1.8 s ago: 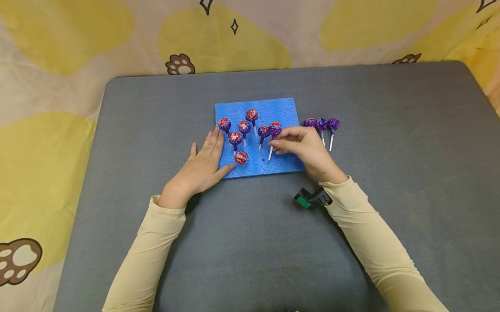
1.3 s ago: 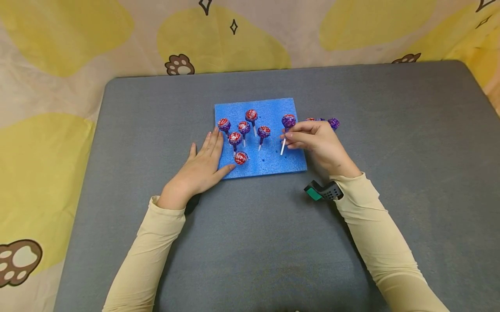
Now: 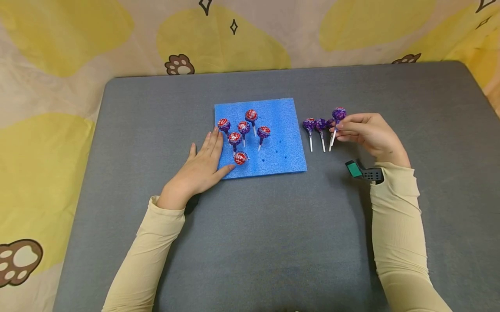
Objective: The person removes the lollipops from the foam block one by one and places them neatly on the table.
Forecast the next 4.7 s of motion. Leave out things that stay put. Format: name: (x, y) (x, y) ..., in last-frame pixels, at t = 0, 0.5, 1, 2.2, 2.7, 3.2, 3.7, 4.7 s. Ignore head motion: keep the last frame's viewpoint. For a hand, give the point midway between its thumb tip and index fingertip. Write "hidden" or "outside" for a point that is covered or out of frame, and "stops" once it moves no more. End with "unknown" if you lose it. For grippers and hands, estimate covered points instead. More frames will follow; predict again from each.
purple wrapped lollipop: (338, 119) (347, 123) (347, 126) stops
right hand: (334, 125) (344, 130) (345, 132) (344, 134) (345, 133) (348, 127) (334, 122) (285, 132)

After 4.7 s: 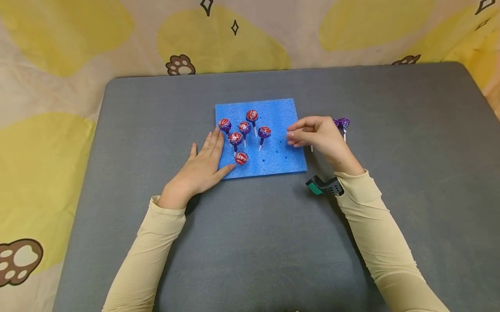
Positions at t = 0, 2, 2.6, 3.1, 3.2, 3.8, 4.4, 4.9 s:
purple wrapped lollipop: (264, 135) (265, 134) (266, 134) (273, 129) (276, 127) (306, 114) (321, 112) (331, 114)
right hand: (285, 132) (264, 130) (265, 129) (274, 122) (278, 120) (308, 107) (325, 102) (335, 103)

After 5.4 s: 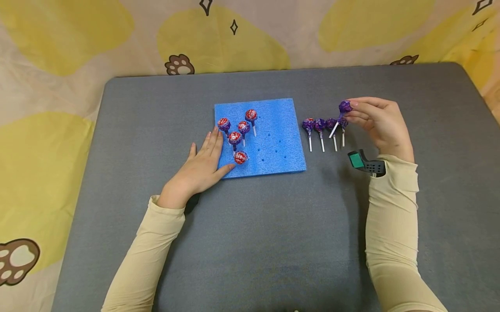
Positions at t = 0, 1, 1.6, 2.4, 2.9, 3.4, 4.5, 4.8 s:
purple wrapped lollipop: (342, 112) (354, 126) stops
right hand: (347, 102) (358, 118) (359, 119) (358, 118) (355, 117) (357, 116) (354, 116) (352, 117)

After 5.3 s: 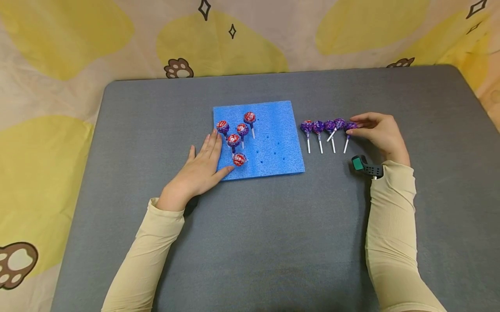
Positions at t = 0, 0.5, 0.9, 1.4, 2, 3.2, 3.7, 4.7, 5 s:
right hand: (347, 125) (346, 121) (338, 121) (339, 123) (347, 119) (355, 112) (316, 111) (242, 155) (237, 159)

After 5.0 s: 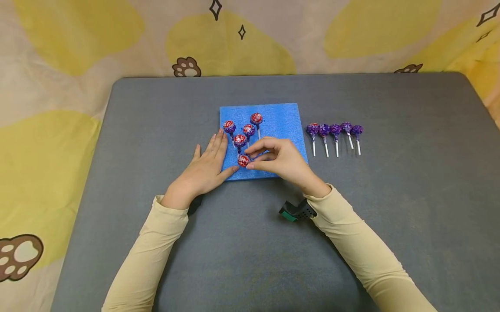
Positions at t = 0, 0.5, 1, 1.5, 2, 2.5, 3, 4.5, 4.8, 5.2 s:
purple wrapped lollipop: (244, 161) (244, 161) (243, 161) (246, 158) (267, 146) (288, 137) (318, 136) (319, 158) stops
right hand: (243, 159) (239, 161) (239, 161) (241, 158) (266, 144) (288, 131) (319, 128) (316, 152) (318, 152) (323, 151)

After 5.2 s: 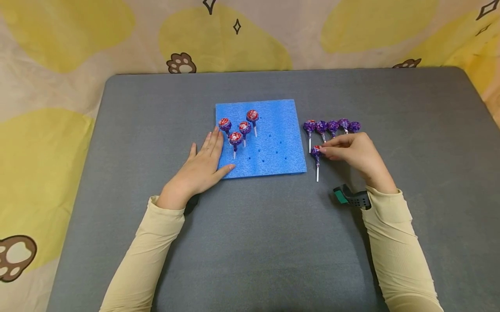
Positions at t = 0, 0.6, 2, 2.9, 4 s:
purple wrapped lollipop: (253, 119) (253, 119) (253, 119) (255, 118) (271, 111)
right hand: (320, 149) (314, 146) (248, 116) (252, 115) (270, 105)

